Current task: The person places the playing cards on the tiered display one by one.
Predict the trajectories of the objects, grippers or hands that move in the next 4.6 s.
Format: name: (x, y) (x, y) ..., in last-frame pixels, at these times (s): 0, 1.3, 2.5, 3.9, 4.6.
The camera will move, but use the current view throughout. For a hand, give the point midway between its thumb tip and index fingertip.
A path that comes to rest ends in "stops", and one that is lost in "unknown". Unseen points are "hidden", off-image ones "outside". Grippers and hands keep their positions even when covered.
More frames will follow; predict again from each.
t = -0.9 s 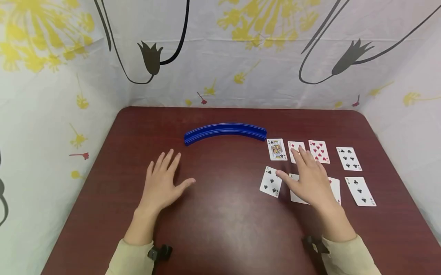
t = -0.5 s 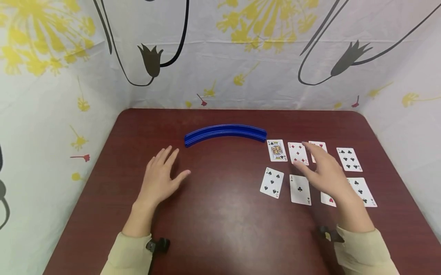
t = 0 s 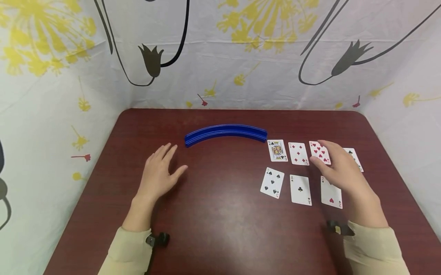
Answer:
left hand: (185, 157) (183, 155) (184, 149) (184, 146) (187, 143)
right hand: (319, 149) (335, 149) (346, 147) (349, 150) (349, 151)

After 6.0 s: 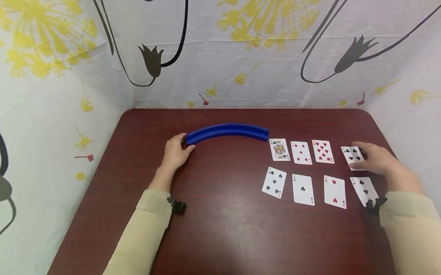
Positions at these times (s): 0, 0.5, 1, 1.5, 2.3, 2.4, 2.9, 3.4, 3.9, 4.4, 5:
six of clubs playing card: (354, 158) (356, 157) (357, 157) (360, 158) (355, 144) (355, 143) (345, 137) (335, 134) (326, 131) (317, 130) (309, 129)
right hand: (357, 155) (358, 154) (362, 153) (367, 148) (371, 139) (371, 137) (363, 132) (351, 128) (341, 126) (332, 124) (323, 123)

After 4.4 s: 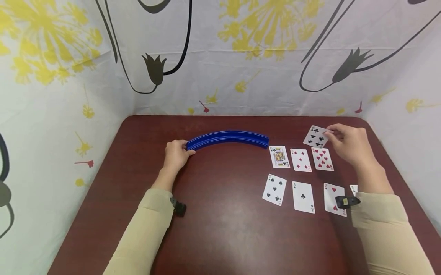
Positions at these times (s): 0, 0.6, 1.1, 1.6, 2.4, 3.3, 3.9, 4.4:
six of clubs playing card: (316, 137) (309, 136) (301, 135) (293, 135) (280, 134) (270, 132) (263, 130) (255, 129)
right hand: (330, 131) (322, 130) (313, 129) (305, 130) (291, 129) (281, 126) (273, 124) (264, 123)

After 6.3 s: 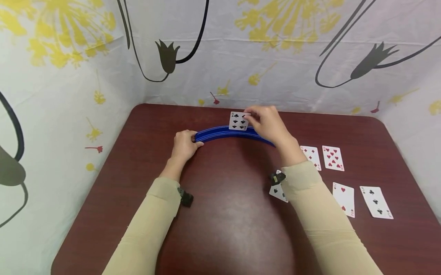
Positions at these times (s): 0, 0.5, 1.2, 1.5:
six of clubs playing card: (239, 121) (231, 122) (218, 124) (216, 124)
right hand: (247, 115) (238, 117) (226, 119) (223, 118)

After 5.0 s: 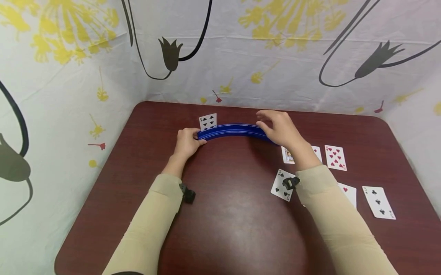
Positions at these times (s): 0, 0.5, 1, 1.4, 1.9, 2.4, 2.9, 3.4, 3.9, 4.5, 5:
right hand: (260, 119) (271, 121) (279, 122) (288, 124) (299, 127) (308, 132) (315, 138) (324, 145) (333, 150) (343, 155) (354, 159)

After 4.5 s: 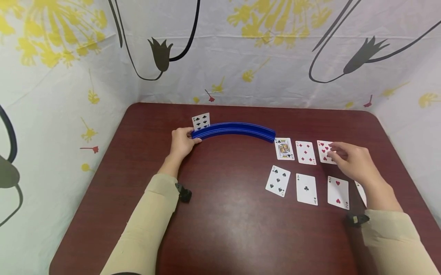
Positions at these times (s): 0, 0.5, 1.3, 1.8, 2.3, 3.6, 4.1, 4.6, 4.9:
three of clubs playing card: (362, 192) (362, 192) (362, 192) (362, 192) (362, 192) (371, 188) (375, 179) (371, 170) (366, 164)
right hand: (334, 150) (344, 153) (355, 160) (359, 167) (362, 179) (375, 183) (387, 173) (386, 164) (382, 159)

